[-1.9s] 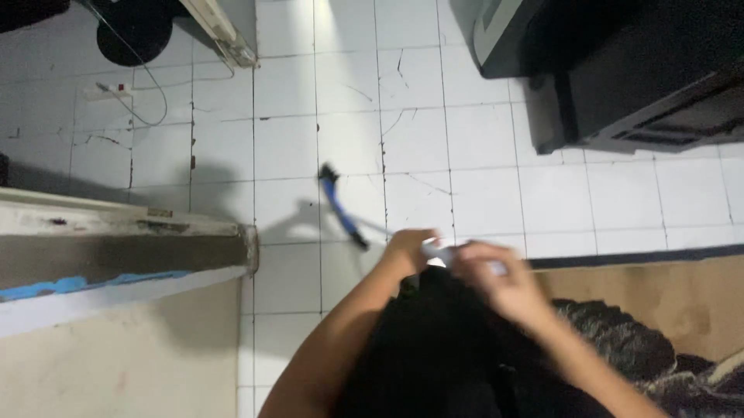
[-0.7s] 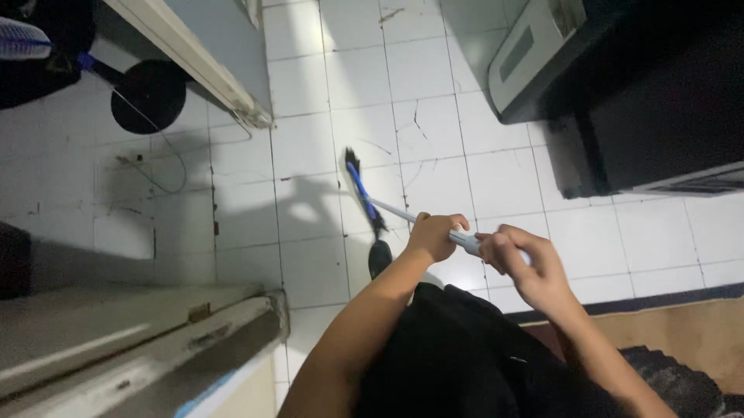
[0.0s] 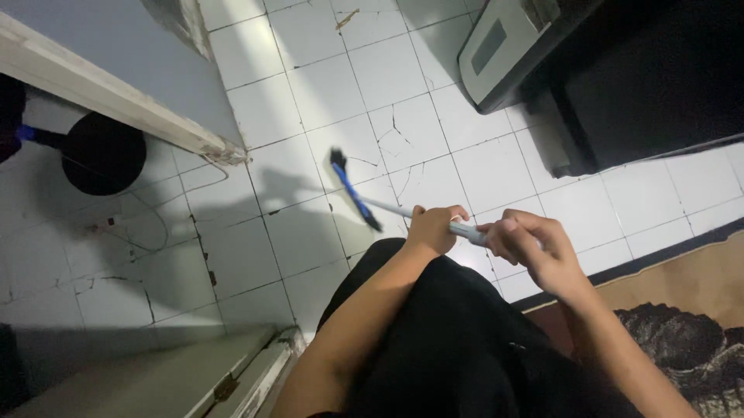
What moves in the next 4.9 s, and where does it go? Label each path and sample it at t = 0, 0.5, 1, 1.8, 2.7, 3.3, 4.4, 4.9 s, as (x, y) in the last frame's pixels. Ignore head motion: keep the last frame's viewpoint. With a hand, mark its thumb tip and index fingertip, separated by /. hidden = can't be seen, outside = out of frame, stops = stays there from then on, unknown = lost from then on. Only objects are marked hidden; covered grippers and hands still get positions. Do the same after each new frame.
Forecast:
blue broom with gray handle: (398, 210) (389, 160) (365, 135) (356, 75) outside outside (394, 92) (360, 126)
left hand: (451, 231)/(465, 224) (445, 176)/(447, 164) (415, 153)/(416, 145) (405, 100)/(407, 82) (414, 30)/(430, 24) (432, 27)/(445, 28) (441, 126)/(444, 118) (412, 145)/(416, 141)
right hand: (507, 218)/(504, 254) (465, 152)/(475, 168) (458, 85)/(455, 101) (437, 22)/(440, 48) outside outside (497, 44)/(483, 61) (440, 83)/(438, 94)

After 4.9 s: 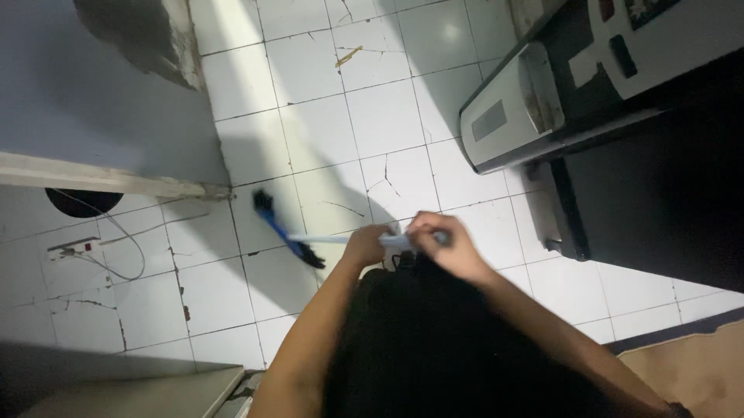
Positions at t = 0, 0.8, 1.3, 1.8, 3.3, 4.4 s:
blue broom with gray handle: (332, 240) (327, 290) (328, 317) (356, 318) (353, 331) (389, 348)
left hand: (391, 245)/(397, 240) (388, 286)/(399, 274) (393, 307)/(401, 301) (419, 324)/(438, 317) (423, 334)/(437, 330) (446, 336)/(454, 329)
right hand: (414, 234)/(411, 242) (408, 296)/(404, 303) (423, 333)/(419, 340) (449, 371)/(442, 381) (468, 403)/outside (507, 385)/(497, 395)

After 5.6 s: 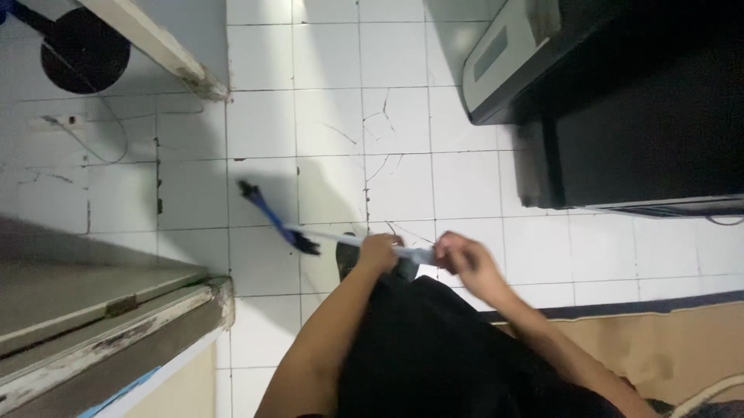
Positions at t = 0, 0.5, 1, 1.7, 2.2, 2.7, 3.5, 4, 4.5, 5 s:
blue broom with gray handle: (341, 238) (347, 242) (406, 226) (370, 263) (344, 288) (283, 332) (290, 338) (279, 345) (353, 365) (379, 411)
left hand: (398, 252)/(402, 246) (403, 255)/(411, 244) (457, 239)/(471, 234) (440, 275)/(451, 268) (409, 295)/(423, 292) (351, 331)/(365, 324) (361, 346)/(370, 347) (343, 353)/(351, 342) (414, 365)/(425, 361) (444, 404)/(450, 398)
right hand: (445, 248)/(438, 261) (468, 247)/(455, 259) (526, 232)/(515, 252) (504, 269)/(494, 281) (429, 312)/(428, 326) (363, 351)/(362, 360) (386, 377)/(383, 383) (369, 377)/(368, 379) outside outside

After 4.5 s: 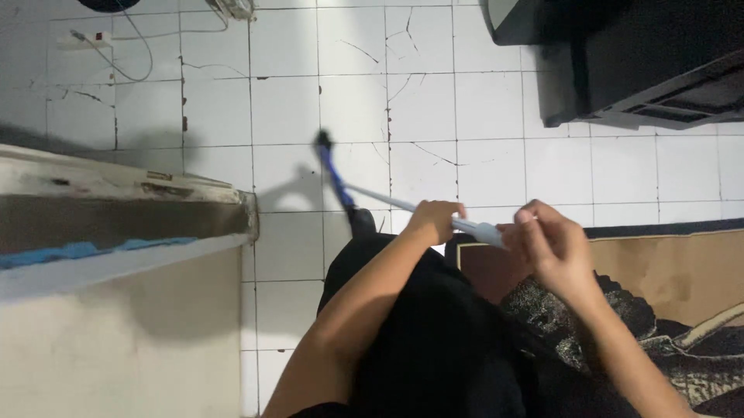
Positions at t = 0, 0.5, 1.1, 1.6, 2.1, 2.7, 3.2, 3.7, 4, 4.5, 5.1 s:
blue broom with gray handle: (393, 202) (415, 260) (391, 278) (374, 300) (438, 292) (450, 330) outside outside (450, 359) (484, 366) (506, 347)
left hand: (446, 226)/(457, 223) (474, 270)/(480, 264) (441, 279)/(447, 274) (423, 301)/(428, 294) (491, 297)/(504, 292) (500, 337)/(509, 339) (400, 408)/(413, 396) (510, 414)/outside (484, 355)/(486, 355) (532, 372)/(531, 372) (565, 337)/(566, 343)
right hand: (519, 214)/(509, 229) (546, 272)/(536, 289) (501, 283)/(495, 290) (480, 301)/(475, 309) (574, 315)/(563, 327) (571, 396)/(561, 401) outside outside outside outside outside/(635, 417)

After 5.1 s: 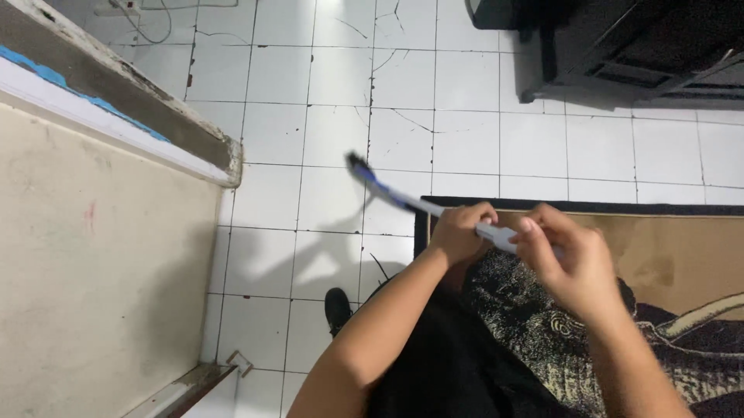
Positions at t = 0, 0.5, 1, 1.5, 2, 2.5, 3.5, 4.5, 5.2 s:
blue broom with gray handle: (421, 204) (397, 254) (390, 225) (397, 204) (390, 241) (358, 290) (286, 354) (332, 308) (374, 249)
left hand: (491, 220)/(492, 227) (457, 260)/(464, 255) (443, 238)/(449, 244) (447, 218)/(455, 212) (445, 240)/(454, 244) (420, 283)/(428, 281) (353, 355)/(366, 352) (393, 314)/(408, 309) (433, 274)/(442, 267)
right hand: (527, 223)/(520, 233) (503, 239)/(498, 250) (472, 224)/(472, 239) (479, 201)/(476, 217) (478, 217)/(476, 236) (446, 283)/(447, 292) (371, 394)/(372, 402) (423, 314)/(423, 326) (490, 255)/(483, 267)

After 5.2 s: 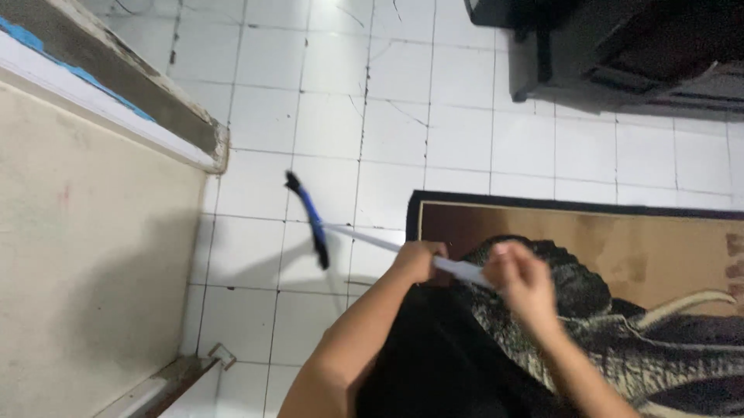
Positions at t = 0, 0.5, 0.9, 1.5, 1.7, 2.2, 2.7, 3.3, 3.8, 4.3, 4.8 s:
blue broom with gray handle: (377, 242) (422, 168) (404, 254) (338, 301) (365, 283) (409, 197) (477, 111) (472, 92) (433, 187) (429, 167) (413, 158)
left hand: (433, 268)/(442, 262) (463, 212)/(473, 208) (468, 276)/(478, 276) (413, 311)/(421, 310) (451, 304)/(461, 309) (453, 223)/(459, 225) (523, 143)/(521, 146) (512, 113)/(519, 112) (486, 193)/(493, 190) (478, 177)/(484, 172) (454, 158)/(465, 147)
right hand: (499, 251)/(490, 262) (502, 217)/(496, 232) (559, 249)/(547, 263) (439, 292)/(434, 299) (488, 321)/(475, 325) (496, 196)/(487, 202) (551, 109)/(539, 117) (580, 51)/(567, 67) (555, 119)/(540, 127) (534, 126)/(523, 134) (509, 94)/(496, 102)

